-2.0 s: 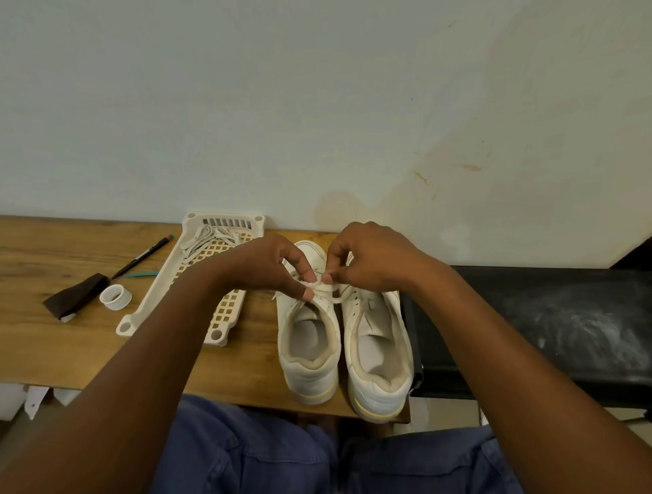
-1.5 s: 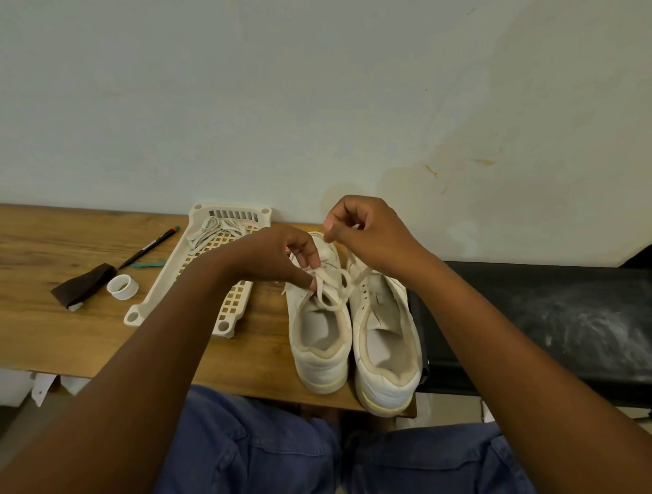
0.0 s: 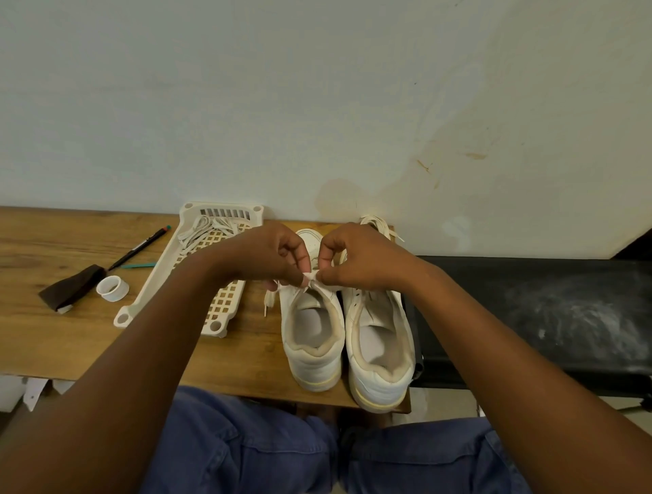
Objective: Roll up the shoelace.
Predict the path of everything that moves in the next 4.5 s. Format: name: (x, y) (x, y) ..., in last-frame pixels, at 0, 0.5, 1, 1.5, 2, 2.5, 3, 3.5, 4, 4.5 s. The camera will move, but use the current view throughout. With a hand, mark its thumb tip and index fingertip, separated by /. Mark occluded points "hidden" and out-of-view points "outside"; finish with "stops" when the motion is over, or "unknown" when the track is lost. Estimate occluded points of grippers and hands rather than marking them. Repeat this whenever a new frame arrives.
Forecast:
white shoelace: (309, 278) (307, 271) (317, 237) (322, 266) (318, 271) (309, 279) (314, 275) (317, 277) (324, 280) (317, 279)
left hand: (304, 283)/(305, 272) (291, 272)/(293, 267) (307, 227)/(307, 233) (244, 241)/(257, 237) (291, 257)/(295, 257) (308, 295)/(301, 278) (298, 289)/(297, 278) (300, 292)/(311, 273) (317, 284)/(320, 278) (294, 276)/(304, 278)
right hand: (317, 274)/(322, 271) (325, 267)/(340, 270) (358, 205)/(361, 203) (419, 152)/(419, 148) (369, 242)/(349, 227) (311, 287)/(330, 277) (318, 280)/(323, 254) (342, 284)/(337, 269) (341, 275)/(336, 274) (337, 276)/(336, 273)

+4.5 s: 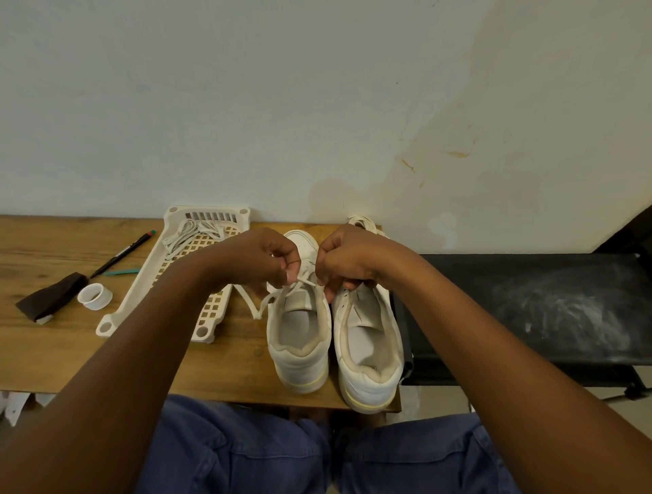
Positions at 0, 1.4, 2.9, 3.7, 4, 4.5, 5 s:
white shoelace: (304, 281) (310, 283) (302, 277) (311, 284) (302, 286) (302, 283) (269, 311)
left hand: (281, 278)/(291, 280) (317, 291)/(308, 284) (289, 272)/(284, 271) (306, 295)/(300, 293) (284, 300)/(275, 296) (313, 282)/(303, 282) (303, 296)/(304, 290)

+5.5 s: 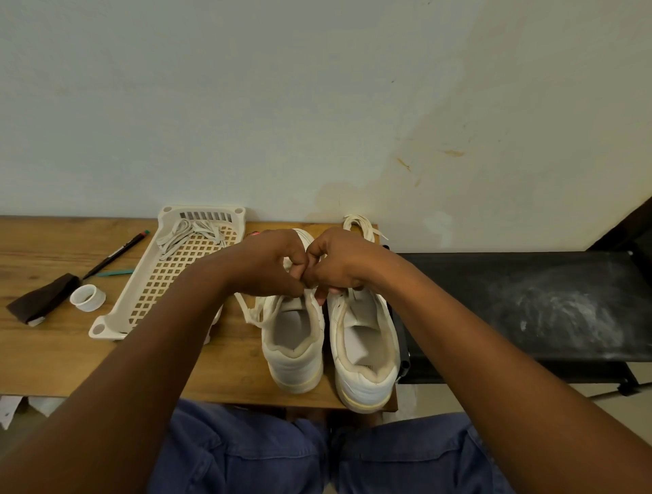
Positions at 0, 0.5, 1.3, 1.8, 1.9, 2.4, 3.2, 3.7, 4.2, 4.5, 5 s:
white shoelace: (253, 313) (253, 310) (252, 308) (302, 282) (301, 281) (299, 279) (287, 281) (248, 299) (243, 296) (281, 279) (275, 283)
left hand: (297, 290)/(293, 287) (301, 284)/(300, 278) (297, 286)/(297, 287) (301, 286)/(300, 283) (301, 286)/(300, 283) (287, 286)/(288, 284) (288, 282)/(266, 279) (273, 285)/(261, 290) (266, 283)/(263, 288) (266, 282)/(267, 285) (269, 282)/(268, 286)
right hand: (306, 279)/(307, 279) (310, 279)/(309, 281) (309, 281)/(312, 282) (295, 306)/(308, 283) (296, 304)/(305, 281) (296, 304)/(314, 289) (290, 298)/(295, 270) (282, 274)/(288, 274) (273, 289)/(278, 280) (314, 225)/(317, 223) (290, 250)/(298, 249)

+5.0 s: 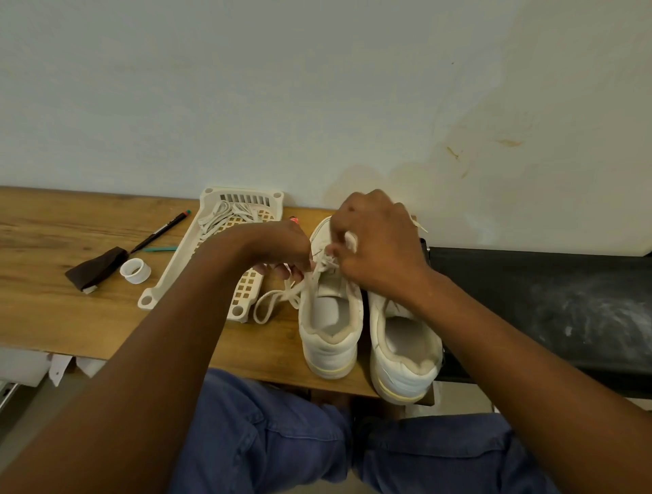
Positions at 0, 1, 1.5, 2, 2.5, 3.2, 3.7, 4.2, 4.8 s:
white shoelace: (318, 267) (333, 256) (343, 260) (330, 254) (286, 295) (282, 296) (331, 251) (349, 260) (345, 255)
left hand: (310, 266)/(308, 270) (315, 266)/(318, 261) (333, 267)/(336, 262) (310, 244)/(315, 238) (354, 268)/(346, 267) (354, 261)/(346, 253) (312, 227)/(312, 230) (347, 267)/(344, 261) (350, 266)/(344, 256)
right hand: (334, 234)/(343, 235) (372, 229)/(389, 237) (332, 273)/(362, 270) (358, 269)/(362, 278) (353, 272)/(361, 278) (356, 271)/(363, 278) stops

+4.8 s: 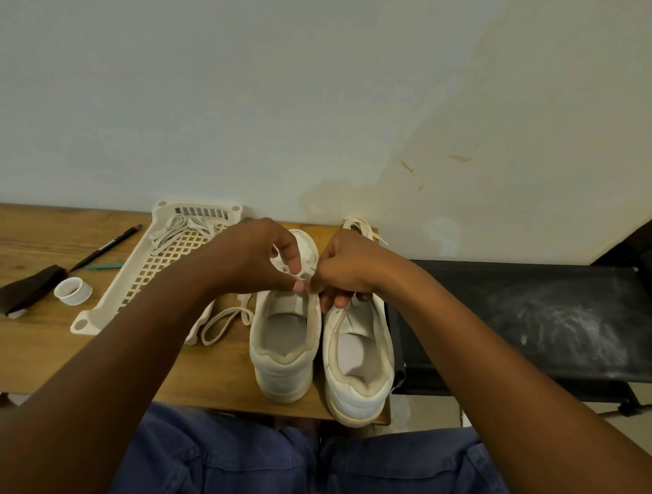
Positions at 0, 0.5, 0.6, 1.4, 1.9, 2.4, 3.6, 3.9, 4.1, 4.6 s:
white shoelace: (297, 271) (304, 278) (304, 276) (297, 275) (291, 272) (284, 276) (287, 272) (271, 282) (292, 272) (290, 272)
left hand: (302, 283)/(297, 272) (305, 291)/(301, 286) (302, 281)/(298, 276) (301, 285)/(296, 275) (288, 259)/(272, 266) (265, 282)/(262, 288) (259, 281)/(264, 283) (257, 281)/(263, 285) (262, 283)/(264, 284) (263, 283)/(263, 283)
right hand: (311, 285)/(318, 294) (310, 287)/(318, 296) (314, 287)/(319, 296) (316, 288)/(320, 295) (313, 289)/(320, 296) (291, 290)/(287, 271) (304, 239)/(304, 227) (279, 272)/(283, 267) (321, 221)/(321, 210) (309, 227)/(313, 222)

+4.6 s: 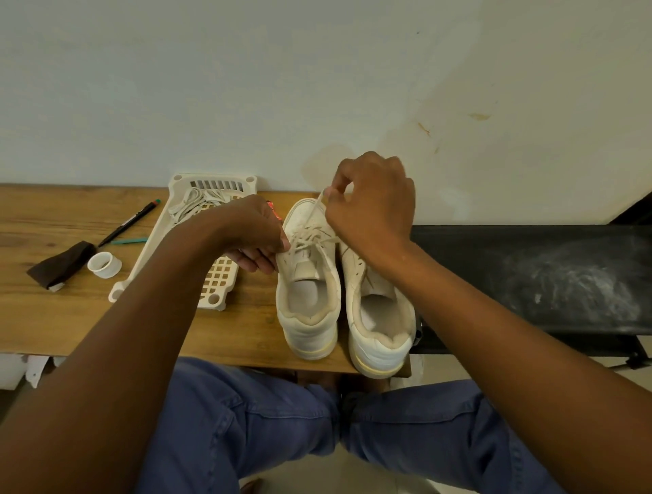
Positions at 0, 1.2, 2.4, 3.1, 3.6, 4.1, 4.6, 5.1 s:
white shoelace: (311, 237) (319, 236) (309, 238) (303, 240) (295, 238) (292, 237) (293, 237) (296, 242)
left hand: (285, 249)/(285, 250) (310, 241)/(313, 239) (316, 230)/(304, 222) (305, 231)/(303, 222) (281, 219)/(272, 214) (246, 216)/(236, 213) (289, 222)/(281, 216) (277, 238)/(271, 242)
right hand: (328, 192)/(331, 187) (305, 247)/(345, 245) (328, 247)/(341, 257) (324, 250)/(337, 250) (324, 250)/(339, 248) (325, 249)/(339, 248) (322, 252)/(338, 250) (310, 250)/(313, 233)

